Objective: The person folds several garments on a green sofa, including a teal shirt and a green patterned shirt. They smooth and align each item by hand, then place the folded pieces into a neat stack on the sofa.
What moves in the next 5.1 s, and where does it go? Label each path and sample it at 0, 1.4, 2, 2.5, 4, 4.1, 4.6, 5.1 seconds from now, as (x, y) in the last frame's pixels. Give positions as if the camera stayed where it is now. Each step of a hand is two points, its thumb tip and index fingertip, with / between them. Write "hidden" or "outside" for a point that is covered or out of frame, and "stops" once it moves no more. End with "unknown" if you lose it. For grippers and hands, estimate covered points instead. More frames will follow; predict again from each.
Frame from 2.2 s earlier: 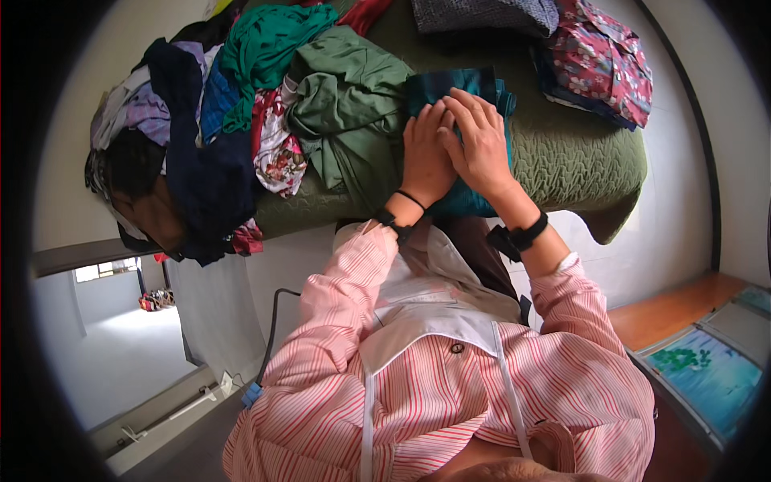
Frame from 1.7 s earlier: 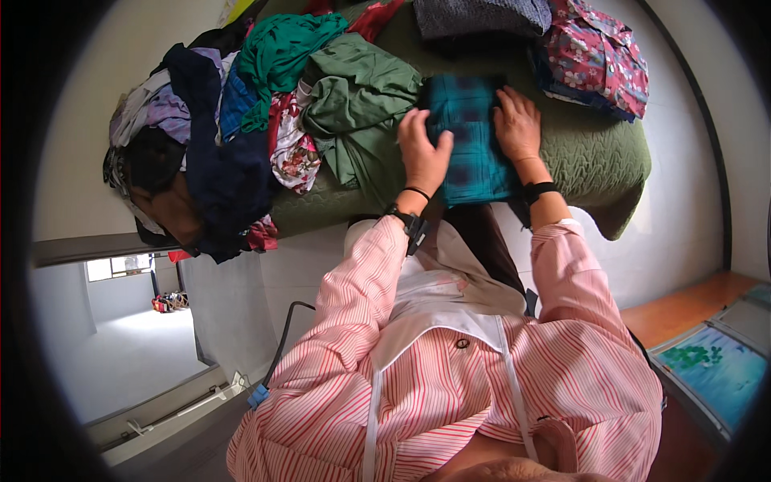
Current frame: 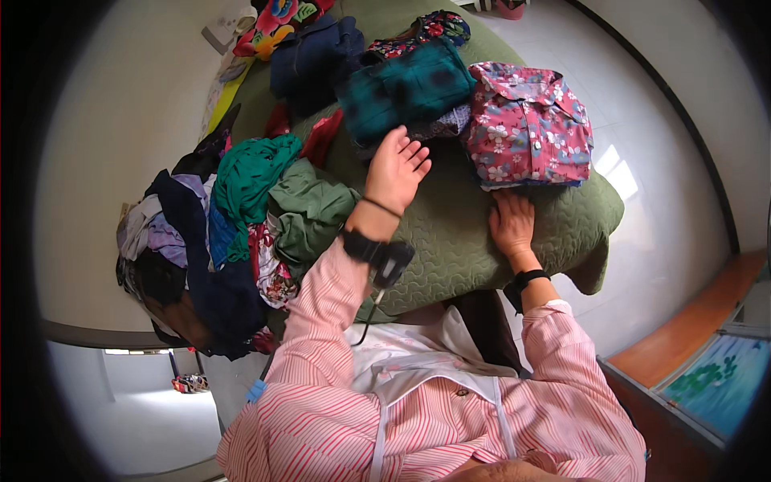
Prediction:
emerald green long-sleeved shirt: (253, 178) (253, 178) (253, 178) (253, 178) (402, 229) (412, 234) (387, 236) (424, 257)
left hand: (403, 122)/(409, 124) (328, 203)/(310, 188) (252, 248)/(247, 248) (268, 248)/(267, 243) (349, 202)/(345, 191) (342, 208)/(341, 199) (311, 228)/(310, 218) (336, 250)/(318, 236)
right hand: (495, 209)/(498, 190) (500, 209)/(500, 191) (494, 343)/(489, 334) (481, 342)/(479, 335) (492, 344)/(492, 329) (457, 324)/(452, 308) (434, 294)/(426, 280) (484, 365)/(481, 359)

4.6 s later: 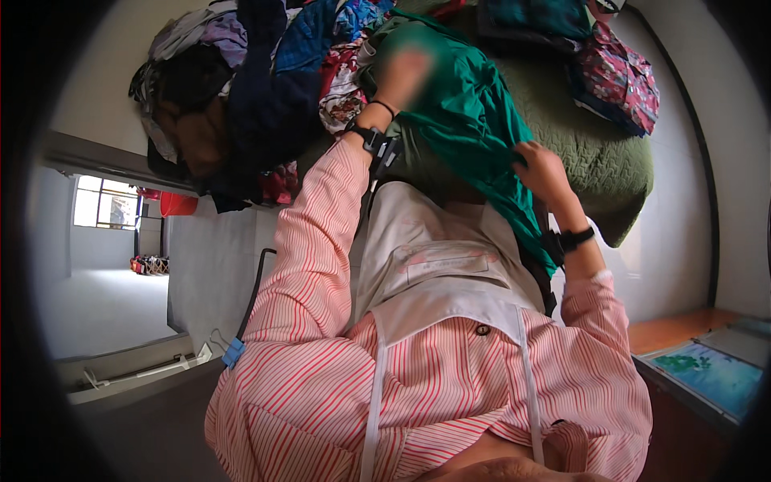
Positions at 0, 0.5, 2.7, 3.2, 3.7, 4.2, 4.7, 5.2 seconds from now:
emerald green long-sleeved shirt: (467, 114) (502, 142) (452, 97) (453, 127) (453, 127) (448, 135) (450, 130) (435, 131)
left hand: (427, 61)/(426, 56) (441, 91)/(427, 72) unknown
right hand: (519, 165)/(517, 149) (550, 246)/(550, 237) unknown

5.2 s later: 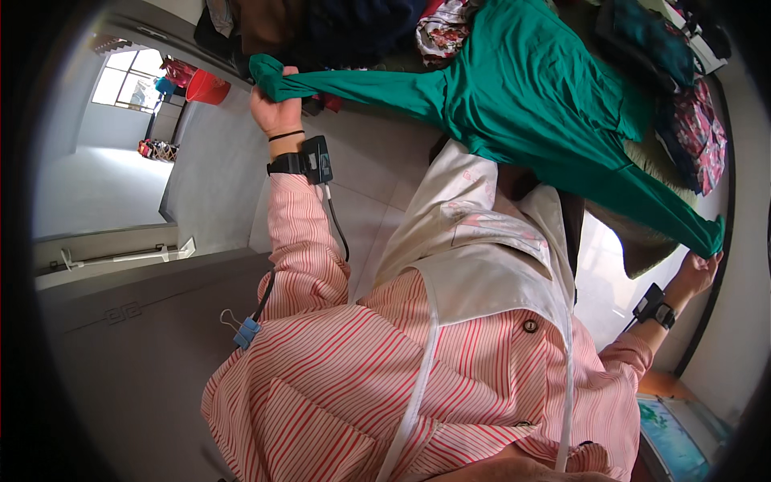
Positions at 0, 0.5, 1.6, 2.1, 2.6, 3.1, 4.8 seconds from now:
emerald green long-sleeved shirt: (536, 96) (549, 101) (569, 95) (568, 119) (584, 131) (597, 110) (681, 153)
left hand: (258, 79)/(259, 72) (308, 48)/(323, 43) (545, 169)/(540, 145) (382, 77)/(404, 70) (426, 76)/(453, 68) (604, 144)/(612, 141) (577, 198)/(585, 194)
right hand: (710, 256)/(717, 244) (715, 259)/(720, 235) (558, 156)/(563, 143) (668, 251)/(682, 225) (695, 293)/(712, 274) (608, 189)/(620, 171) unknown

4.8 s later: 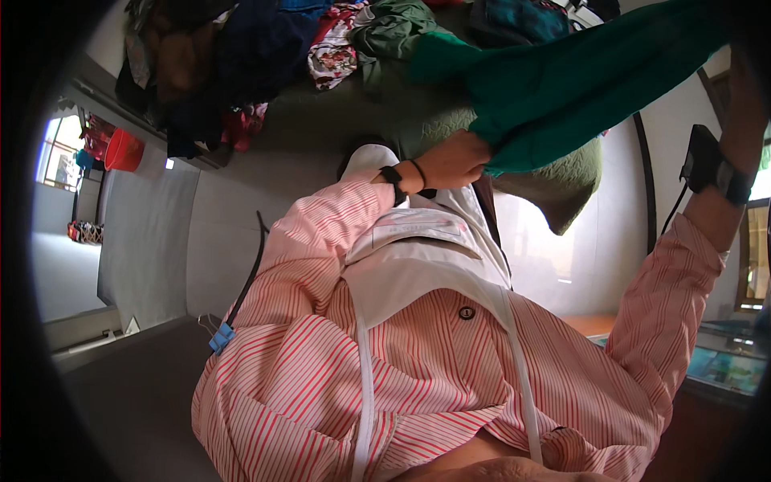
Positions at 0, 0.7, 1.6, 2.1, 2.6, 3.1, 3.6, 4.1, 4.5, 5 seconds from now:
emerald green long-sleeved shirt: (566, 96) (590, 131) (475, 23) (438, 39) (451, 71) (397, 71) (403, 90) (394, 79) (404, 64) (409, 68)
left hand: (479, 169)/(486, 163) (525, 192)/(544, 175) outside unknown

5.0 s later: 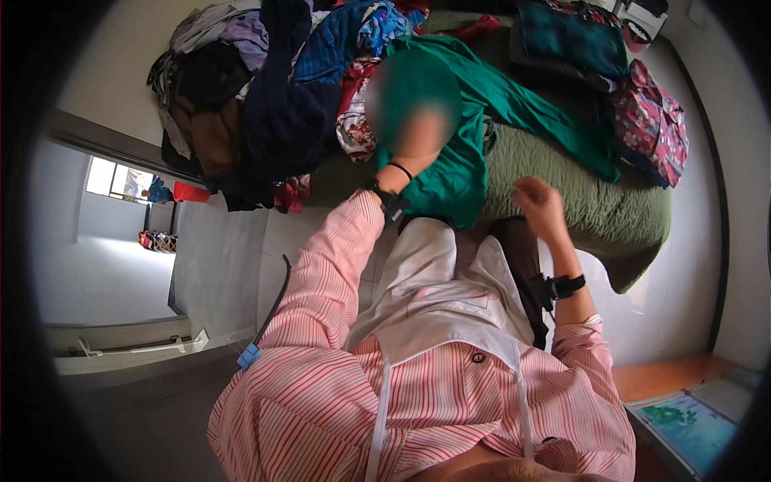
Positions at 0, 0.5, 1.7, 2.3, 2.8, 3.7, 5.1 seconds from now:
left hand: (442, 126)/(445, 122) (447, 109)/(449, 87) (444, 48)/(429, 31) (401, 137)/(402, 127) (398, 196)/(400, 187) (393, 201)/(376, 188) (385, 160)/(392, 160)
right hand: (517, 193)/(517, 187) (457, 73)/(455, 70) (583, 185)/(587, 176) (618, 166)/(616, 165) (587, 133)/(590, 128) (488, 205)/(494, 203) (497, 166)/(488, 166)

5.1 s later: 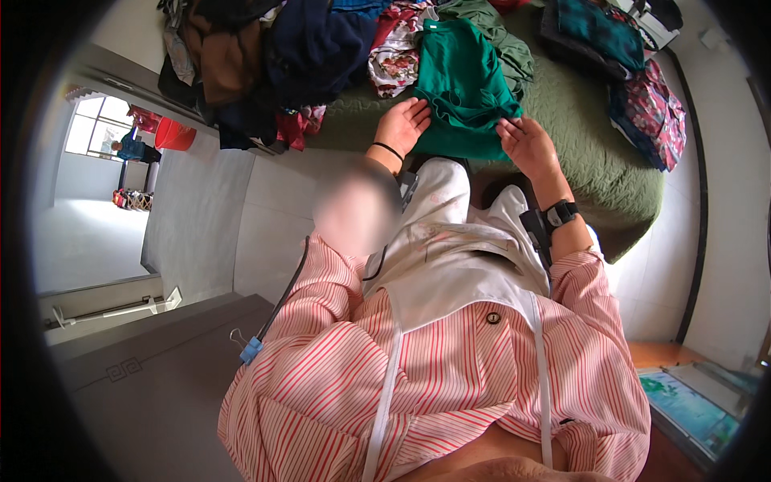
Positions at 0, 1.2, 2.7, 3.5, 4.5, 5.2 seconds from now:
emerald green long-sleeved shirt: (464, 90) (464, 80) (452, 144) (458, 127) (523, 62) (574, 13)
left hand: (410, 100)/(416, 102) (479, 135)/(482, 112) (441, 188)/(451, 174) (412, 95)/(396, 89) (523, 31)/(529, 36) outside
right hand: (521, 121)/(511, 120) (491, 102)/(493, 101) (488, 157)/(487, 119) (503, 119)/(508, 109) (546, 205)/(551, 196) (553, 202)/(556, 197)

